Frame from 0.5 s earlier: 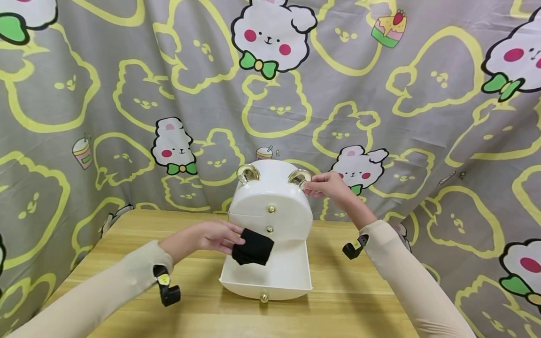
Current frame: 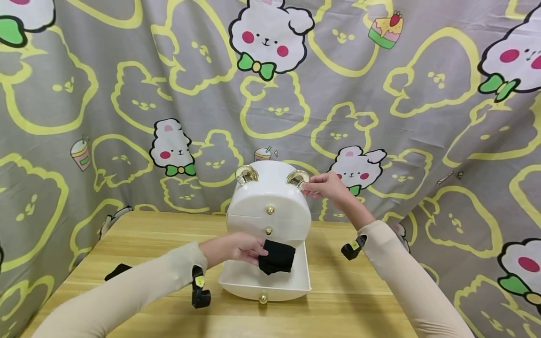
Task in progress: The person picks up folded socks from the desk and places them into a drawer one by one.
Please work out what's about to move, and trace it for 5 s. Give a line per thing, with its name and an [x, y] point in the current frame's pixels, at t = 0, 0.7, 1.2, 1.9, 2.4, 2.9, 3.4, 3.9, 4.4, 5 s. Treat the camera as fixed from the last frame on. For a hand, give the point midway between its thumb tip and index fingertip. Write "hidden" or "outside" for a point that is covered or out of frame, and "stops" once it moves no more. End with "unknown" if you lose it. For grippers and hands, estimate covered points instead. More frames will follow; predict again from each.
folded black sock: [277, 257] [283, 266] [278, 267] stops
folded black sock: [118, 272] [118, 272] [118, 272] [118, 272] [118, 272] [118, 272] [118, 272] [134, 284] [133, 286] [141, 272]
left hand: [271, 256] [275, 266] [272, 266] [266, 257] [215, 228] [148, 239] [124, 266] [132, 276] [127, 275] [140, 261]

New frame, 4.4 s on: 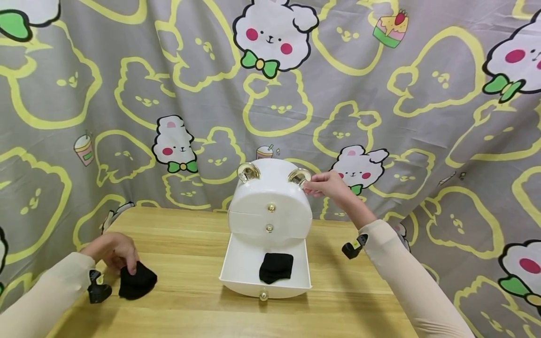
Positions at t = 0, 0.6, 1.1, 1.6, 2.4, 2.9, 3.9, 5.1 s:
folded black sock: [137, 281] [143, 267] [159, 259] [185, 240] [241, 248] [247, 258] [254, 262] [255, 258]
left hand: [129, 271] [142, 257] [153, 252] [178, 233] [233, 242] [240, 250] [244, 253] [259, 305]

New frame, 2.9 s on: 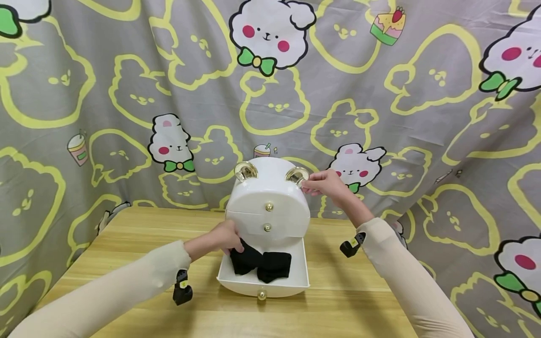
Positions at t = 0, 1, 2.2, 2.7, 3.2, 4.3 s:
white drawer with gold knob: [263, 272] [263, 272] [263, 272] [263, 270] [266, 261] [267, 243]
left hand: [238, 249] [242, 253] [258, 305] [263, 296] [266, 280] [266, 249]

